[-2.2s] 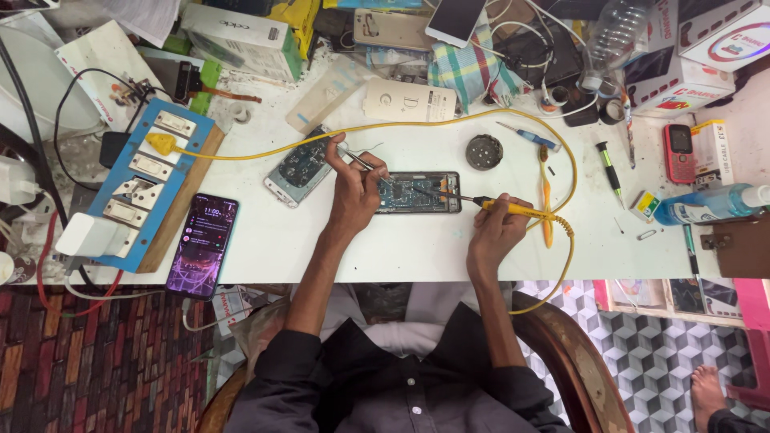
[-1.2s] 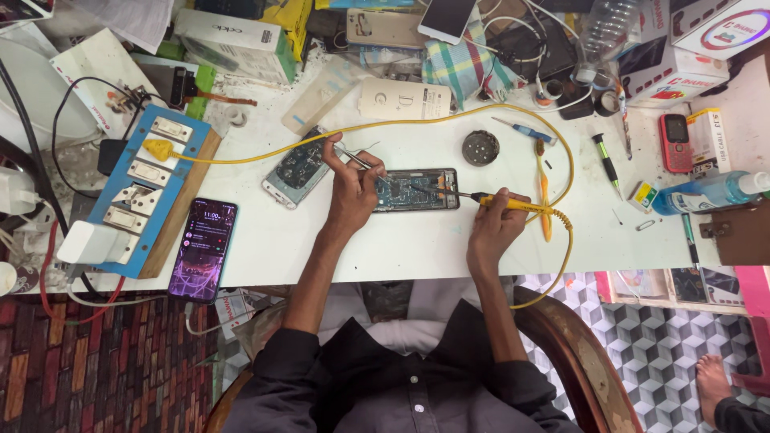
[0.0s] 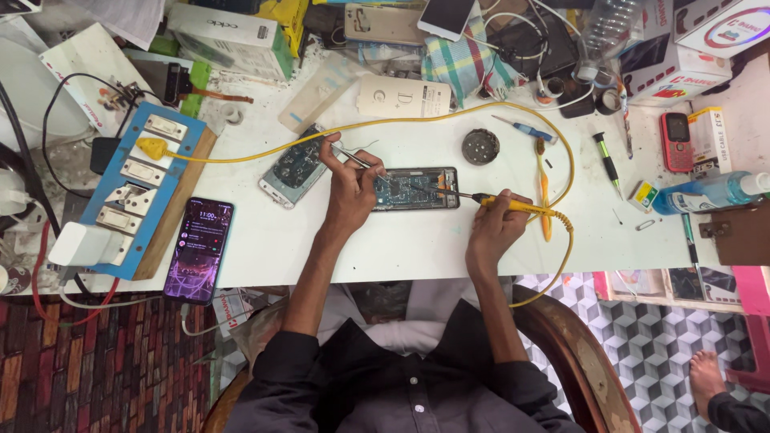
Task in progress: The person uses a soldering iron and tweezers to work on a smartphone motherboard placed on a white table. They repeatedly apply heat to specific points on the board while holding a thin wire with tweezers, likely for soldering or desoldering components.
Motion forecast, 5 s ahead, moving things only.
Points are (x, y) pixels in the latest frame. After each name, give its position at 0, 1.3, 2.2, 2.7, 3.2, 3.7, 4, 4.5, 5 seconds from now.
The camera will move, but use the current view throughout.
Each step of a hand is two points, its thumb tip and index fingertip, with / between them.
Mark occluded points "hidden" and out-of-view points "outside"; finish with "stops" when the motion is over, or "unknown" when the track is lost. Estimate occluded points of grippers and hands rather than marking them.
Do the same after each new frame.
yellow soldering iron: (499, 202) (497, 201) (500, 202) (497, 201) (497, 202) (498, 203) (499, 203) (498, 203) (488, 213)
right hand: (507, 192)/(502, 197) (503, 185)/(497, 198) (505, 189)/(495, 198) (505, 188)/(496, 196) (505, 188)/(496, 199) (505, 189)/(495, 196) (508, 192)/(497, 198) (504, 190)/(496, 199) (487, 193)/(485, 202)

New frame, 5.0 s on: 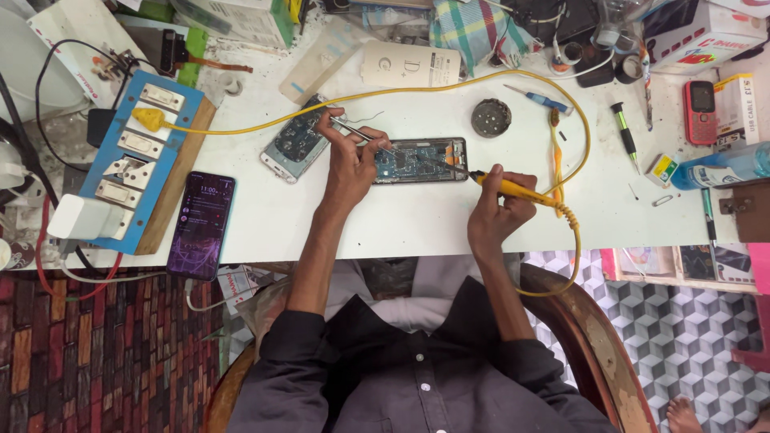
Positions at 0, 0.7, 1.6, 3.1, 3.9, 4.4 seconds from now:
yellow soldering iron: (499, 185) (508, 173) (507, 175) (487, 210) (499, 190) (511, 179)
right hand: (499, 164)/(496, 174) (517, 161)/(508, 170) (516, 161)/(508, 170) (481, 198)/(488, 199) (503, 178)/(494, 183) (522, 167)/(508, 179)

